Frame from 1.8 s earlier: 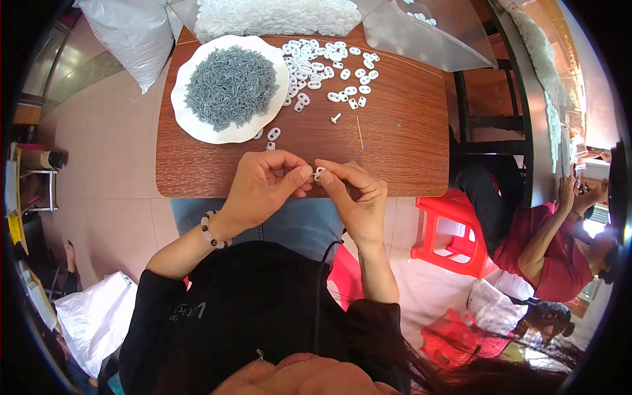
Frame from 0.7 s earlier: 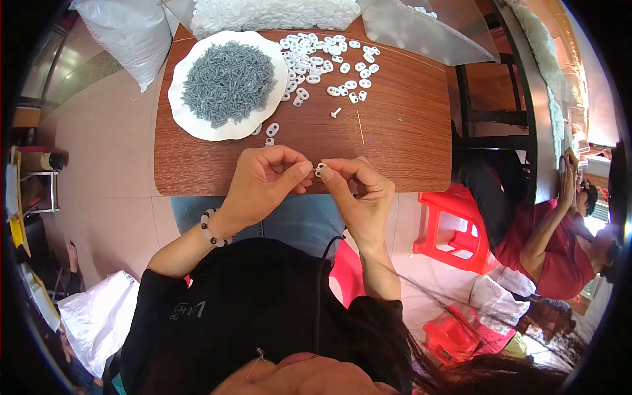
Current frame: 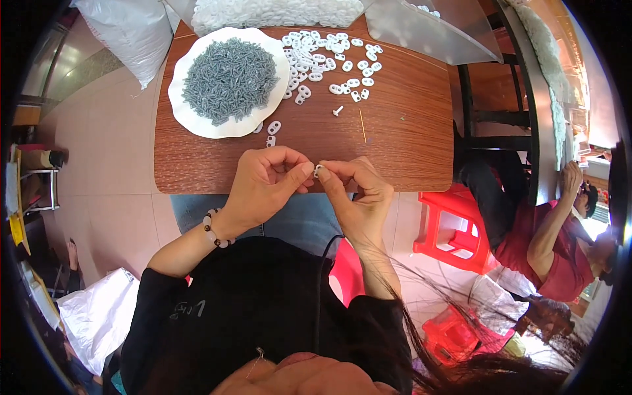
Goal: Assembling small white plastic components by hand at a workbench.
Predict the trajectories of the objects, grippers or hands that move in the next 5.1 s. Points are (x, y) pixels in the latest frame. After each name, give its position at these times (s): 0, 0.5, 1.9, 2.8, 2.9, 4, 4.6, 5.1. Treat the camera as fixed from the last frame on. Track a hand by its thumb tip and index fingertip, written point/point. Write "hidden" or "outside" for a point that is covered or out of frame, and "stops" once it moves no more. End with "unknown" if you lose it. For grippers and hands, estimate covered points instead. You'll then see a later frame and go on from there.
small white plastic cord-lock insert: (318, 171) (313, 171) (317, 166) (357, 162) (357, 162) (328, 175) (326, 175) (322, 179)
white oval two-hole plastic shell: (336, 89) (336, 89) (336, 89) (349, 90) (350, 90) (301, 165) (299, 168) (304, 175)
small gray metal spring: (314, 170) hidden (313, 164) (350, 157) (350, 157) (321, 170) (318, 173) (314, 177)
right hand: (323, 173)/(325, 165) (319, 173)/(319, 165) (323, 166)/(321, 160) (363, 165)/(362, 157) (363, 165)/(362, 157) (335, 178)/(335, 167) (332, 177)/(330, 168) (329, 179)/(328, 172)

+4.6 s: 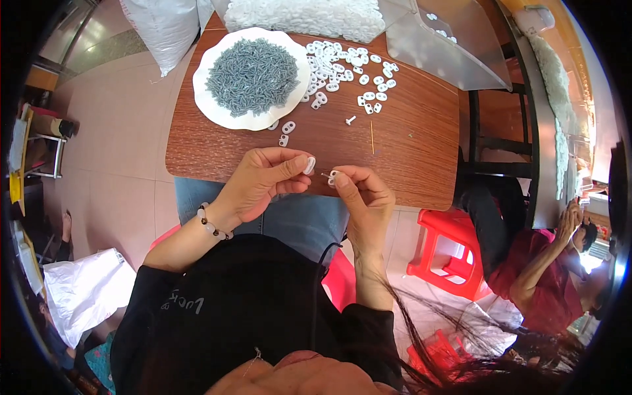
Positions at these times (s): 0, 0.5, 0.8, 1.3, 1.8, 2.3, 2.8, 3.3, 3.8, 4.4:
small white plastic cord-lock insert: (333, 178) (328, 181) (330, 180) (329, 180) (322, 179) (326, 188) (326, 193) (324, 196) (323, 201) hidden
white oval two-hole plastic shell: (309, 165) (313, 173) (314, 173) (316, 172) (317, 175) (319, 183) (319, 188) (317, 191) (315, 197) hidden
left hand: (300, 157)/(310, 159) (305, 164)/(316, 168) (307, 166)/(316, 167) (308, 168)/(315, 167) (310, 171)/(316, 168) (313, 175)/(318, 183) (322, 186)/(323, 195) (321, 188)/(322, 199) (318, 193)/(321, 205) (322, 197)/(325, 211)
right hand: (338, 180)/(337, 171) (335, 182)/(335, 175) (336, 183)/(337, 175) (334, 182)/(337, 175) (327, 183)/(330, 177) (324, 188)/(331, 161) (326, 203)/(312, 170) (322, 204)/(313, 175) (326, 207)/(313, 182) (331, 206)/(318, 189)

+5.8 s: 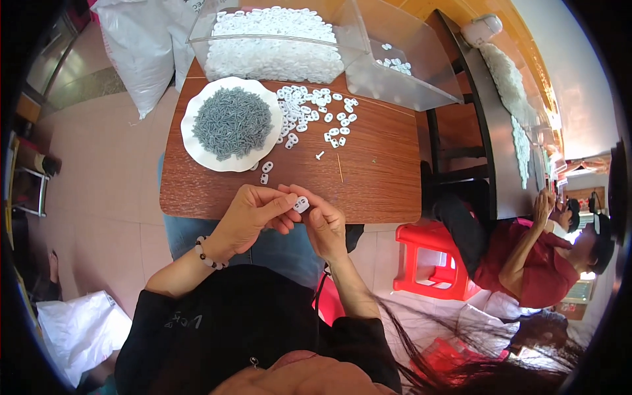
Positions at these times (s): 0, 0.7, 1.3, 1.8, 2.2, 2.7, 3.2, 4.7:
small white plastic cord-lock insert: (303, 206) (316, 197) hidden hidden hidden hidden hidden hidden
white oval two-hole plastic shell: (301, 204) (314, 195) hidden hidden hidden hidden hidden hidden
small white plastic cord-lock insert: (334, 143) (334, 143) (334, 143) (334, 143) (331, 141) (334, 145) (332, 183) hidden
left hand: (292, 198)/(299, 210) (304, 188)/(310, 203) (313, 201)/(306, 209) (314, 203)/(305, 210) (312, 204)/(307, 209) (305, 197)/(304, 201) (234, 139)/(233, 130) (182, 101)/(186, 97)
right hand: (319, 210)/(293, 187) (317, 200)/(307, 182) (435, 69)/(437, 62) (356, 121)/(356, 116) (335, 138)/(332, 130) (335, 149)/(340, 149) (335, 181)/(335, 180) (325, 181)/(329, 178)

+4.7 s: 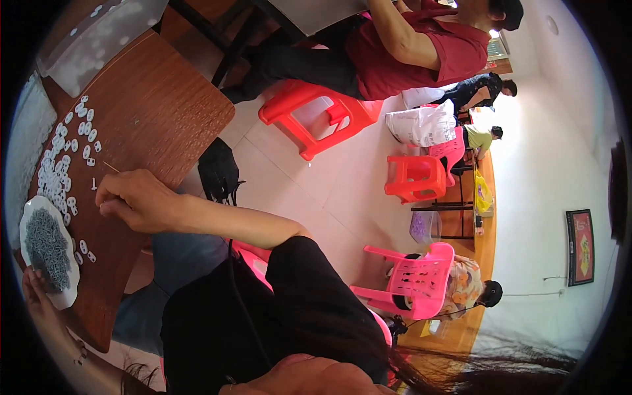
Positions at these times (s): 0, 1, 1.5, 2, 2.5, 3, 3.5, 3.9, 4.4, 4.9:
small white plastic cord-lock insert: hidden (96, 236) (93, 257) hidden hidden hidden (110, 235) (117, 242) (117, 248) (122, 248)
left hand: (33, 278)/(32, 267) (91, 269)/(102, 271) (90, 268)/(102, 285) (94, 268)/(102, 269) (96, 266)/(103, 264) (94, 272)/(96, 261) (107, 257)/(111, 253) (114, 258)/(119, 252) (116, 259)/(122, 255) (119, 259)/(123, 256)
right hand: (108, 210)/(107, 204) (100, 237)/(100, 232) (115, 269)/(109, 265) (113, 269)/(111, 261) (113, 267)/(110, 257) (112, 247)/(114, 238) (116, 234)/(112, 229) (122, 242)/(118, 237) (122, 245)/(119, 242) (127, 245)/(123, 242)

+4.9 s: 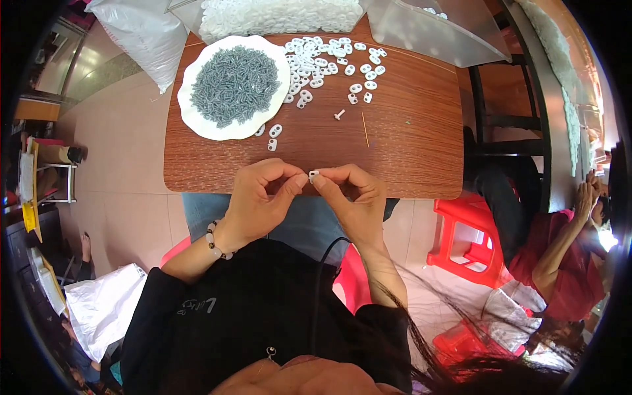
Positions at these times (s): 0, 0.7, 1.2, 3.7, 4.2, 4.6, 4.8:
small white plastic cord-lock insert: (314, 177) (310, 179) (316, 170) (320, 167) (319, 168) (322, 166) (327, 163)
small gray metal spring: (308, 179) (305, 181) (311, 171) (314, 166) (313, 167) (315, 166) (319, 164)
left hand: (301, 179)/(302, 180) (301, 180)/(301, 181) (302, 169)/(309, 176) (305, 165)/(311, 168) (305, 166)/(311, 170) (301, 162)/(310, 169) (288, 153)/(297, 157)
right hand: (319, 181)/(319, 174) (315, 180)/(315, 178) (321, 172)/(320, 168) (326, 170)/(325, 166) (326, 170)/(323, 167) (328, 169)/(325, 164) (331, 167)/(331, 162)

